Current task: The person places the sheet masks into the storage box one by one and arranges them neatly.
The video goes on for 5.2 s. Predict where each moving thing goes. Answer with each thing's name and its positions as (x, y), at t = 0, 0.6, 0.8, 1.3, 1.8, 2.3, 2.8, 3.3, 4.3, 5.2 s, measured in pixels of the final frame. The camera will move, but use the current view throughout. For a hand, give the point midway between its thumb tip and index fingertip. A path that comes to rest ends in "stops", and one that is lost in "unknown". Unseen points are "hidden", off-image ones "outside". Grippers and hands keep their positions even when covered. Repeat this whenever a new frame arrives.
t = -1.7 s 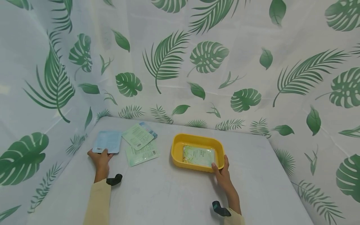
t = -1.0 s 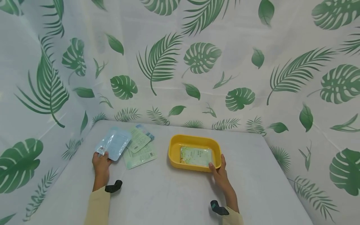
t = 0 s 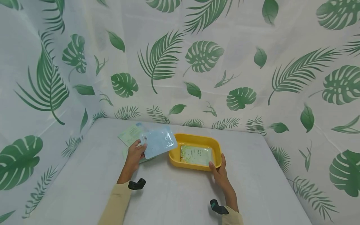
light blue sheet mask packet: (159, 142) (176, 147) (180, 149) (184, 150) (185, 150) (187, 151) (190, 152) (192, 153) (195, 154) (196, 155)
left hand: (152, 142) (172, 142) (175, 142) (181, 143) (183, 146) (184, 148) (185, 148) (186, 150) (188, 154) (186, 156)

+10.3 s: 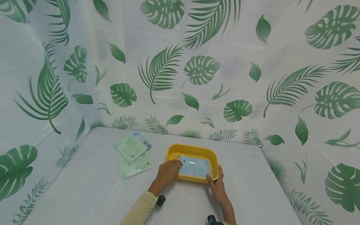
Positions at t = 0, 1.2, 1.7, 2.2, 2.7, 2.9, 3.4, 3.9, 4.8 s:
left hand: (186, 166) (188, 166) (167, 153) (148, 153) (144, 155) (144, 155) (141, 153) (137, 152) (123, 151)

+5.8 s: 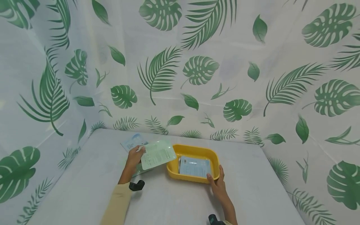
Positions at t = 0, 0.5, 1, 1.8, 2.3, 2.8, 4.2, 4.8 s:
pale green sheet mask packet: (157, 155) (176, 158) (182, 157) (187, 164) (192, 166) (192, 166) stops
left hand: (151, 146) (172, 149) (179, 152) (183, 155) (185, 159) (185, 160) (184, 165) (184, 166)

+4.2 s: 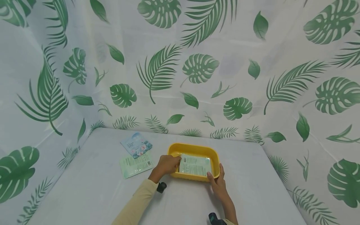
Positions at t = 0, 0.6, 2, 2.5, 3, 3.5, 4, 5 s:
left hand: (184, 164) (184, 165) (186, 162) (185, 162) (173, 153) (150, 155) (144, 154) (136, 163)

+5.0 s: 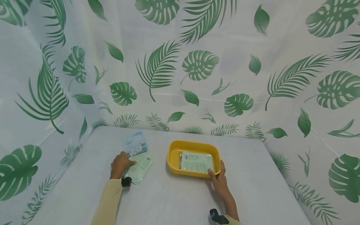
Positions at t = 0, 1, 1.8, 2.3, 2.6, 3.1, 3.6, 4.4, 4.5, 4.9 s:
pale green sheet mask packet: (138, 168) (139, 166) (147, 158) (164, 149) (172, 153) (179, 155) (184, 157) (190, 158) (191, 159) (194, 161)
left hand: (137, 161) (141, 157) (142, 147) (158, 147) (167, 149) (179, 152) (180, 149) (184, 153) (184, 154) (186, 161)

